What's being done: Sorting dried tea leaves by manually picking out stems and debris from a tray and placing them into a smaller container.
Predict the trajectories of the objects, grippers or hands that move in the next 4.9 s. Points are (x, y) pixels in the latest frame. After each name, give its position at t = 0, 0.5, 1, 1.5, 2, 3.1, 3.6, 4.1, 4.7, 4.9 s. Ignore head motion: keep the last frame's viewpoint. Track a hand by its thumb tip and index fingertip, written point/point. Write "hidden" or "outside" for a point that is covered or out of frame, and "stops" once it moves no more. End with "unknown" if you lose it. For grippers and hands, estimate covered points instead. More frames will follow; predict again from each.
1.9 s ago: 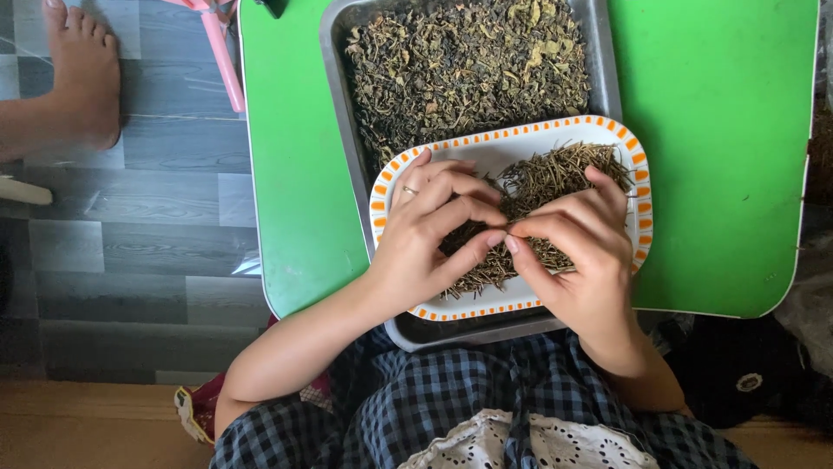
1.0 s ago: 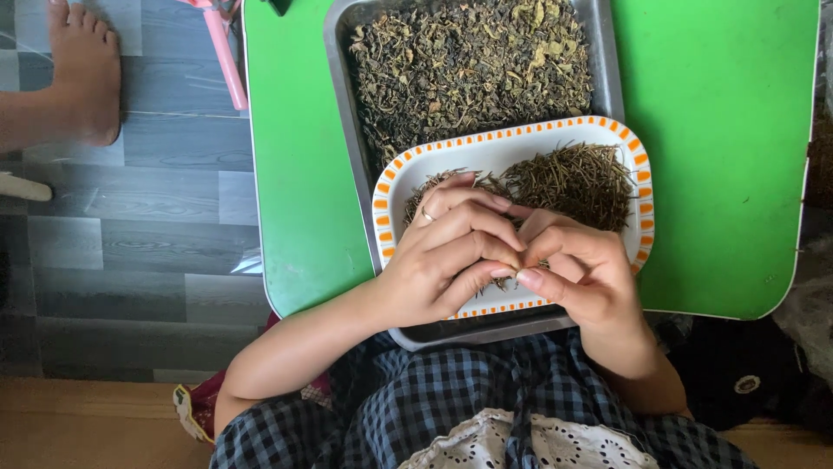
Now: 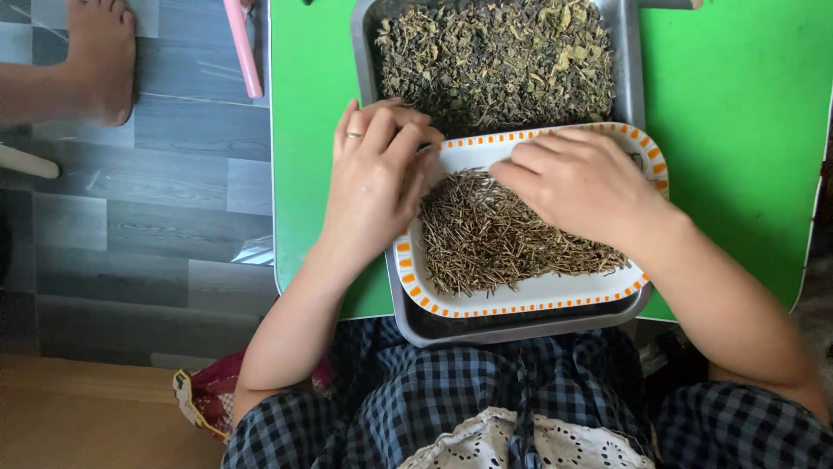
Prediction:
left hand: (426, 161)/(435, 143) (450, 187)/(475, 174) (450, 182)/(459, 181) (464, 179)/(467, 174) (466, 177)/(464, 175) (492, 204)/(496, 180) (479, 200)/(478, 189) (413, 143)/(425, 135) (442, 164)/(450, 155) (415, 176)/(444, 160)
right hand: (517, 176)/(504, 172) (527, 180)/(523, 178) (521, 171)/(526, 176) (526, 169)/(537, 181) (511, 175)/(524, 186) (532, 171)/(534, 170) (510, 195)/(514, 197) (491, 214)/(464, 201) (527, 176)/(528, 169) (515, 181)/(515, 180)

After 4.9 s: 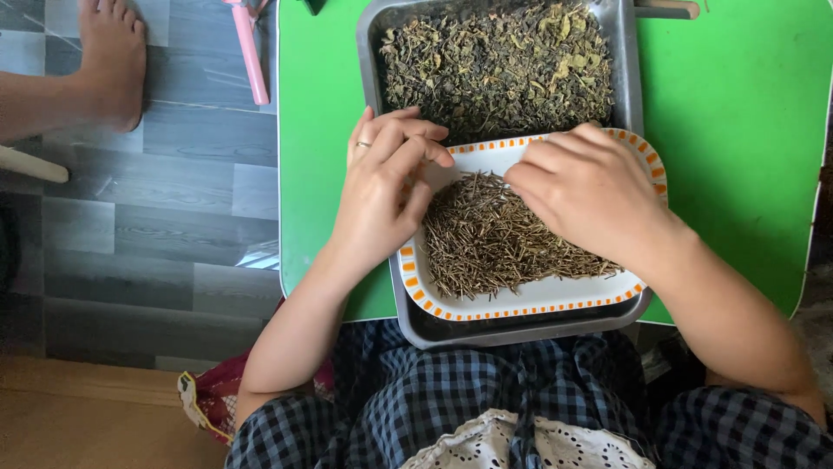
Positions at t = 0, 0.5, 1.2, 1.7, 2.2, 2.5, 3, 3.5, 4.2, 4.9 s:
small dried tea stem with leaf bit: hidden hidden (527, 239) (527, 247) (534, 252) (539, 250) (541, 252) (545, 263) (556, 282) hidden
left hand: (418, 180)/(446, 164) (442, 177)/(456, 165) (519, 251)/(521, 238) (521, 248)/(518, 240) (528, 260)/(527, 250) (530, 261)/(521, 251) (530, 253)/(508, 253) (532, 264)/(525, 257) (526, 269)/(513, 256) (434, 119)/(433, 117)
right hand: (515, 185)/(515, 184) (528, 194)/(524, 184) (533, 241)/(539, 241) (525, 248)/(533, 252) (539, 257)/(544, 254) (545, 250)/(553, 256) (545, 254)/(555, 256) (551, 263)/(558, 263) (569, 279)/(573, 278) (561, 210)/(559, 209)

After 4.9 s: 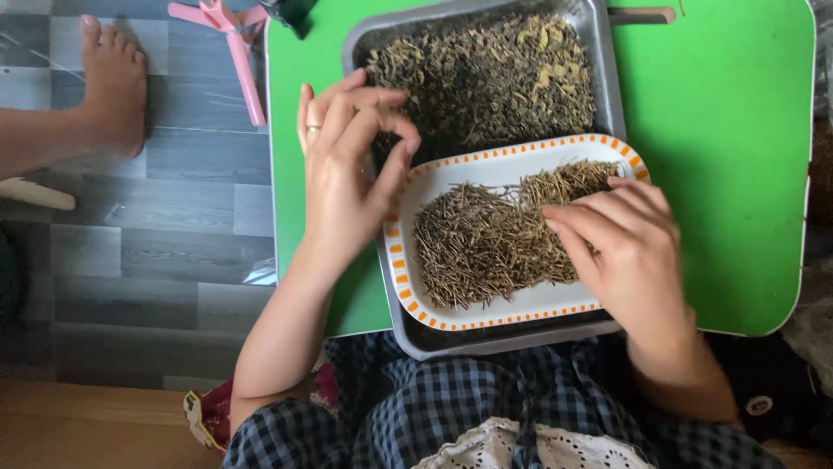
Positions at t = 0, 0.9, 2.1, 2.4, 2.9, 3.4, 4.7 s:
left hand: (414, 137)/(412, 135) (401, 150)/(404, 159) (436, 168)/(435, 165) (449, 186)/(450, 184) (446, 189)/(436, 197) (433, 167)/(425, 180) (443, 183)/(449, 169)
right hand: (545, 218)/(543, 217) (499, 235)/(457, 229) (476, 209)/(475, 206) (496, 210)/(492, 208) (539, 236)/(535, 212) (522, 239)/(515, 221) (498, 239)/(497, 238)

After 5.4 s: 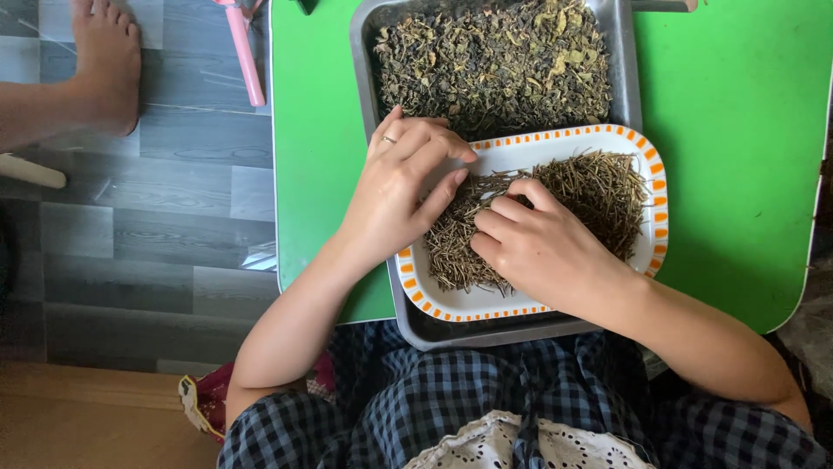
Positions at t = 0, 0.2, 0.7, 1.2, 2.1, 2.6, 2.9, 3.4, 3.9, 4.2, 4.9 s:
left hand: (463, 171)/(470, 161) (463, 172)/(470, 161) (479, 190)/(489, 175) (443, 150)/(442, 149) (444, 155)/(450, 150) (444, 156)/(450, 153) (450, 155)/(450, 153) (451, 156)/(451, 154) (453, 158)/(454, 156) (453, 158)/(454, 156) (501, 231)/(491, 224)
right hand: (492, 237)/(490, 246) (487, 238)/(490, 245) (510, 210)/(522, 210) (480, 229)/(469, 226) (497, 259)/(463, 253) (498, 255)/(485, 259) (484, 235)/(471, 241) (473, 237)/(468, 235) (467, 241)/(469, 240) (462, 244)/(461, 242) (504, 235)/(507, 227)

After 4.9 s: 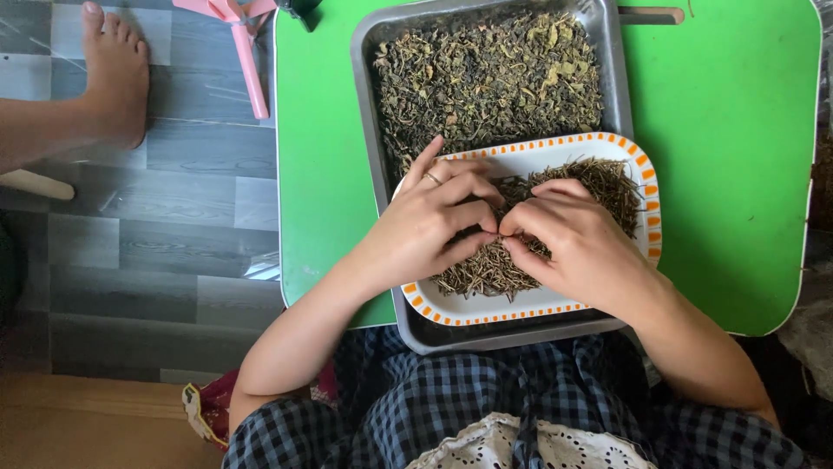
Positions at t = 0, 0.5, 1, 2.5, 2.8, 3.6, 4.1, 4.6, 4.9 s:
left hand: (499, 240)/(489, 233) (486, 230)/(497, 215) (510, 244)/(500, 239) (436, 159)/(443, 148) (440, 162)/(445, 159) (422, 148)/(421, 154) (427, 152)/(428, 157) (439, 162)/(438, 165) (440, 163)/(439, 166)
right hand: (503, 244)/(505, 236) (517, 240)/(514, 235) (513, 250)/(523, 248) (504, 226)/(481, 226) (524, 246)/(506, 228) (516, 223)/(487, 214) (505, 224)/(480, 212) (484, 225)/(474, 228) (485, 212)/(474, 216)

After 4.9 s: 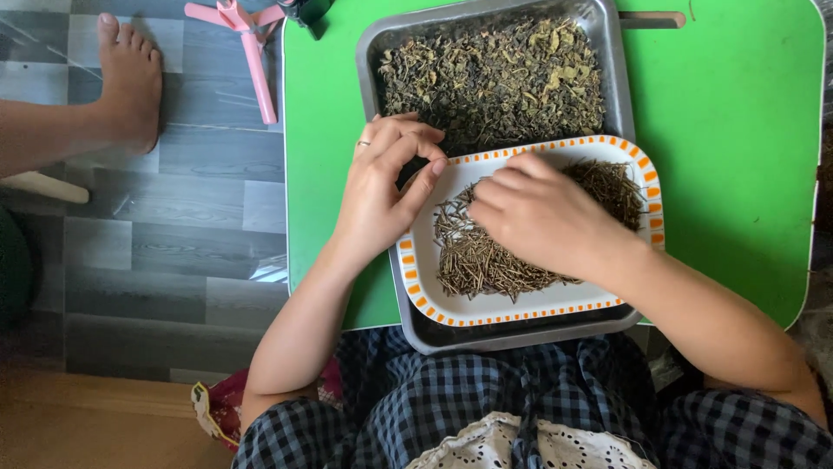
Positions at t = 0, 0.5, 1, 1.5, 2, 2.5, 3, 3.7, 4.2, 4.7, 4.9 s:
left hand: (444, 162)/(443, 164) (443, 160)/(442, 162) (443, 162)/(441, 166) (443, 163)/(441, 165) (457, 219)/(484, 221) (475, 265)/(458, 255) (473, 203)/(466, 193) (474, 205)/(465, 194) (483, 220)/(479, 209) (508, 255)/(499, 249) (480, 214)/(479, 200)
right hand: (489, 211)/(478, 214) (505, 253)/(475, 265) (557, 269)/(541, 250) (529, 281)/(514, 278) (568, 250)/(533, 240) (556, 261)/(537, 256) (532, 263)/(516, 259) (500, 261)/(511, 270) (510, 260)/(515, 265) (515, 260)/(515, 256) (526, 256)/(522, 242)

